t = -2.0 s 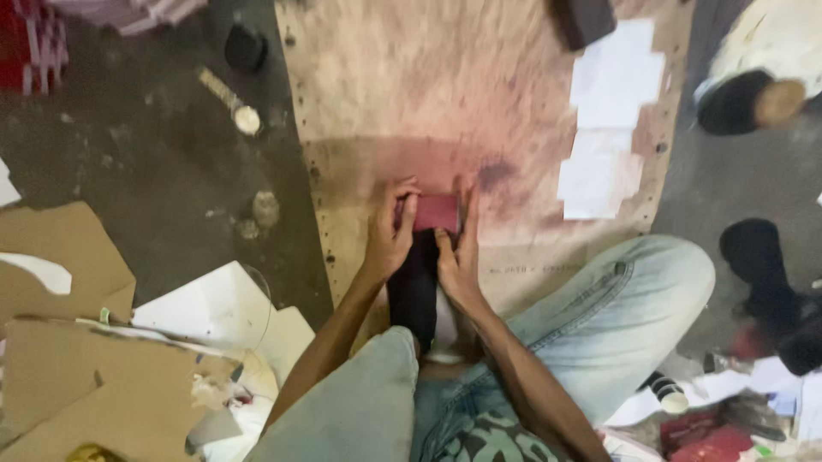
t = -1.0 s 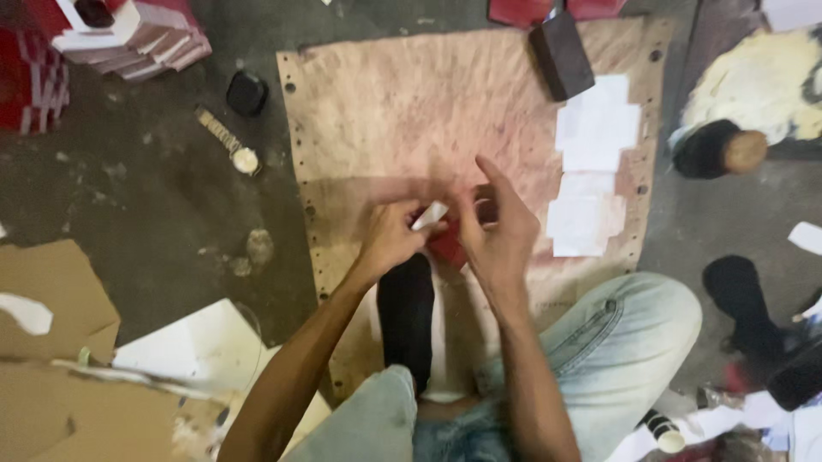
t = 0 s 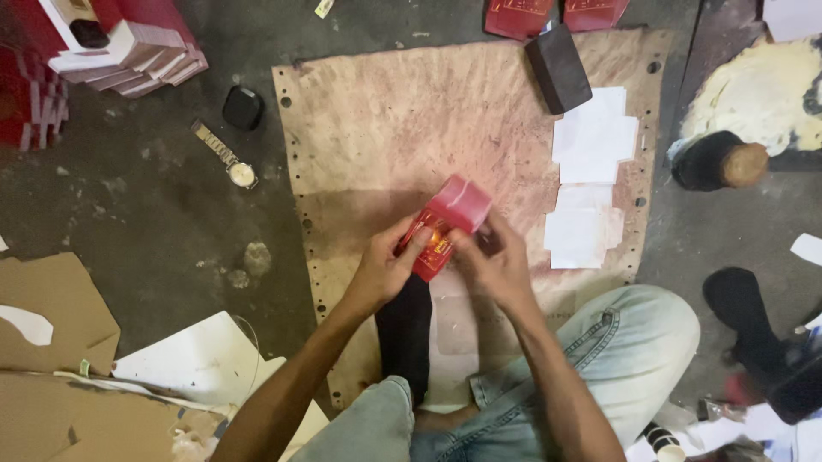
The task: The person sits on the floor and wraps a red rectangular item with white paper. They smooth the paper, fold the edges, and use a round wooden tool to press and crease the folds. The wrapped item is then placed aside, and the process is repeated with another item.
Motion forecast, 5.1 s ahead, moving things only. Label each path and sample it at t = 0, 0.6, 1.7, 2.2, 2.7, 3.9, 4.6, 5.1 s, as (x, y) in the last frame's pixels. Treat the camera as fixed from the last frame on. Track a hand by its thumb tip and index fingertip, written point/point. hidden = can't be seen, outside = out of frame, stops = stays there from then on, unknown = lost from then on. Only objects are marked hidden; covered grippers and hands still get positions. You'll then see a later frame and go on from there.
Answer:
stack of red gold-printed folded cartons: (444, 227) (460, 218) (420, 38) stops
stack of white and red carton blanks: hidden hidden hidden hidden (213, 20) (461, 243) (477, 257) (489, 251)
left hand: (423, 235)/(431, 218) (444, 217)/(451, 210) unknown
right hand: (453, 237)/(457, 210) (472, 204)/(483, 166) (440, 167)/(453, 135) unknown

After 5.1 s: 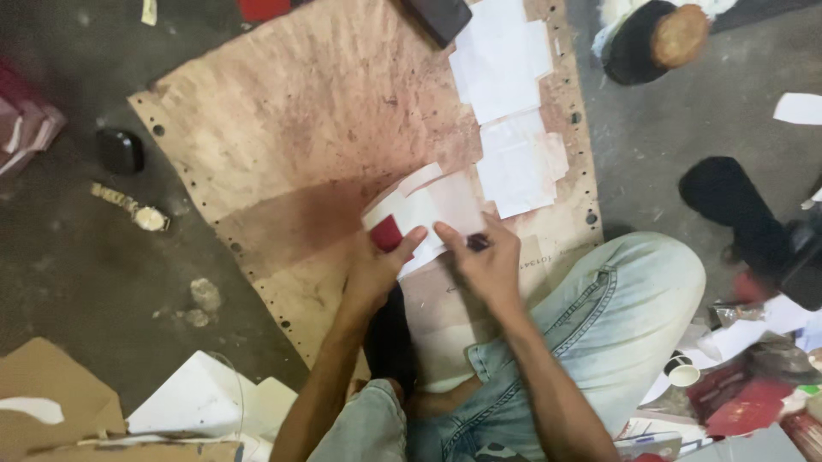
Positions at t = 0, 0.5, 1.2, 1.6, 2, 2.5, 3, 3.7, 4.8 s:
stack of white and red carton blanks: (421, 218) (454, 211) (484, 180) (470, 179) (465, 179) (478, 176) (473, 179) (465, 169) (463, 169)
round black pressing tool with wooden knob: (652, 41) (652, 41) (652, 41) (652, 41) (652, 41) (778, 23) (737, 103) (490, 193) (481, 196)
left hand: (419, 240)/(408, 222) (448, 223)/(423, 198) (464, 205)/(456, 183) (443, 233)/(466, 205) (434, 238)/(466, 205) (465, 229)/(470, 194) (463, 213)/(468, 194) (453, 213)/(439, 146) (445, 217)/(437, 151)
right hand: (445, 225)/(451, 227) (459, 219)/(473, 212) (480, 187)/(500, 171) (470, 191)/(516, 154) (495, 148)/(548, 111) outside (722, 86)/(733, 73) (465, 186)/(482, 149) (466, 192)/(485, 160)

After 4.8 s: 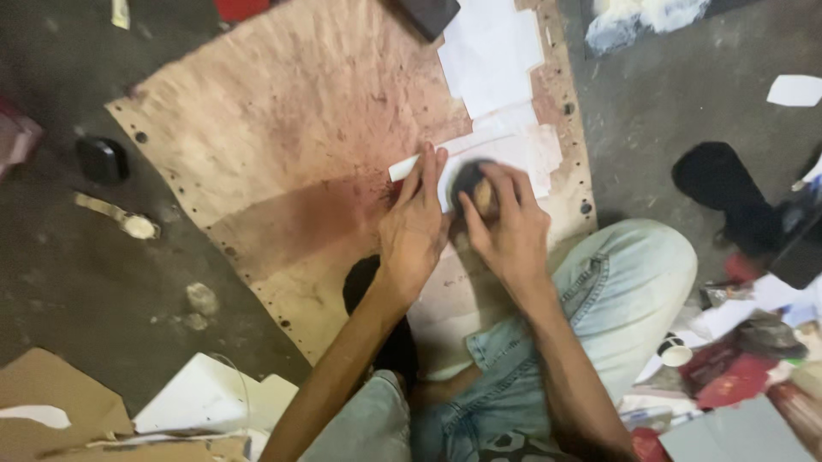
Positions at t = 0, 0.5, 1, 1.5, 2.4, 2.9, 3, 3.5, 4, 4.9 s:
stack of white and red carton blanks: (460, 167) (457, 172) (463, 174) (465, 172) (458, 173) (466, 175) (470, 179) (480, 180) (479, 177) (369, 257)
round black pressing tool with wooden knob: (478, 191) (492, 144) (539, 155) (522, 178) (509, 190) (650, 27) stops
left hand: (443, 215)/(432, 149) (450, 211)/(435, 154) (440, 214)/(476, 180) (439, 215)/(476, 182) (452, 217)/(420, 147) (467, 207)/(454, 184) (459, 193)/(452, 166) (451, 181)/(463, 131) (452, 188)/(459, 149) (352, 299)/(346, 269)
right hand: (463, 191)/(482, 159) (477, 164)/(500, 133) (515, 153)/(520, 128) (516, 170)/(551, 142) (481, 188)/(522, 156) (627, 24)/outside (561, 98)/(583, 76) (537, 213)/(536, 147) (472, 243)/(489, 208) (384, 275)/(393, 263)

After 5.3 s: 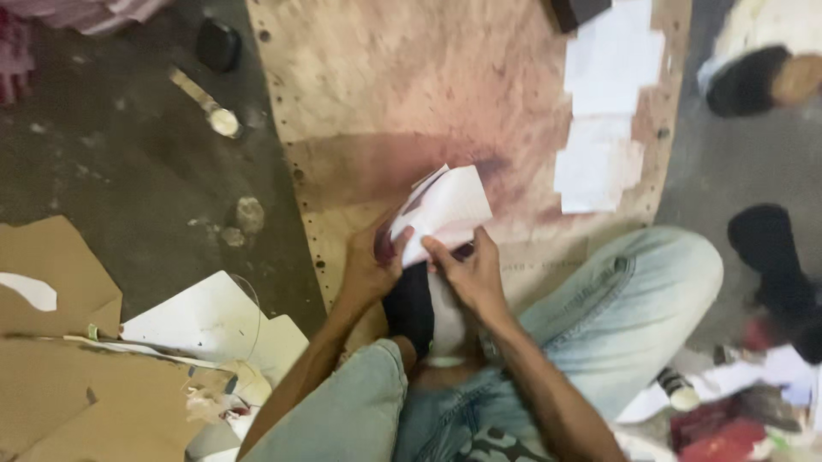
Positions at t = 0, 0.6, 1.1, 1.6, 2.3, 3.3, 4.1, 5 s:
stack of white and red carton blanks: (437, 216) (435, 215) (418, 207) (409, 205) (415, 214) (428, 231) (419, 216) (435, 225)
left hand: (405, 253)/(403, 208) (401, 231)/(394, 211) (409, 237)/(396, 209) (411, 240)/(390, 220) (410, 239)/(399, 218) (407, 234)/(394, 220) (400, 235)/(387, 215) (408, 233)/(396, 214)
right hand: (434, 248)/(448, 238) (473, 230)/(464, 220) (464, 227)/(456, 214) (471, 227)/(468, 218) (474, 234)/(469, 220) (467, 223)/(456, 211) (468, 238)/(462, 222) (472, 228)/(469, 213)

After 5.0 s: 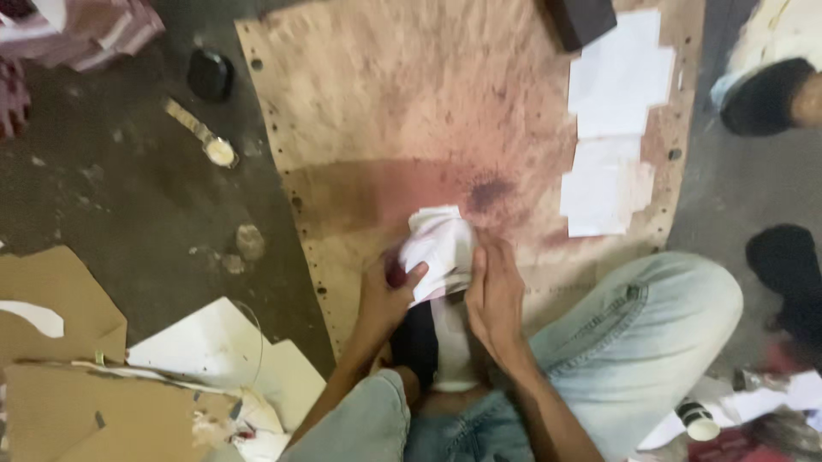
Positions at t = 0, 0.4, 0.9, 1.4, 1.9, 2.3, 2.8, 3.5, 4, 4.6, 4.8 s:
stack of white and red carton blanks: (433, 253) (401, 223) (409, 240) (416, 238) (416, 238) (423, 255) (422, 252) (419, 254) (419, 251) (389, 224) (404, 235)
left hand: (405, 260)/(391, 240) (401, 263)/(387, 242) (372, 248)/(358, 228) (393, 251)/(374, 227) (404, 258)/(395, 233) (407, 258)/(393, 233) (404, 258)/(387, 242) (406, 257)/(394, 241) (398, 253)/(387, 233) stops
right hand: (472, 258)/(468, 240) (467, 260)/(467, 248) (456, 330)/(451, 301) (470, 260)/(468, 247) (473, 260)/(465, 244) (468, 259)/(462, 243) (465, 262)/(461, 243) (459, 260)/(453, 244) (463, 262)/(462, 245) (455, 263)/(456, 244) (457, 265)/(455, 243)

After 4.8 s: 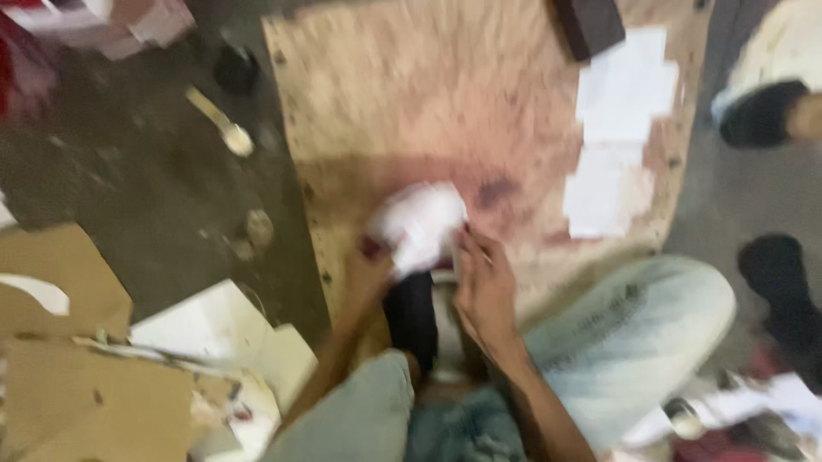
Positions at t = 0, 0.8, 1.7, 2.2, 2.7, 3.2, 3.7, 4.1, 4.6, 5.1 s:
stack of white and red carton blanks: (417, 228) (408, 229) (412, 225) (409, 224) (402, 223) (399, 218) (391, 233) (423, 243) stops
left hand: (408, 245)/(400, 226) (411, 248)/(401, 233) (401, 239)/(386, 224) (409, 246)/(395, 226) (414, 252)/(402, 232) (404, 250)/(389, 239) (394, 247)/(389, 243) (400, 245)/(392, 233) (406, 243)/(392, 227) (400, 237)/(385, 226)
right hand: (466, 257)/(464, 238) (467, 259)/(466, 243) (459, 262)/(460, 239) (457, 265)/(460, 239) (458, 265)/(460, 247) (454, 268)/(458, 247) (447, 278)/(453, 261) (460, 267)/(454, 251) (463, 263)/(462, 243) (460, 259)/(461, 240)

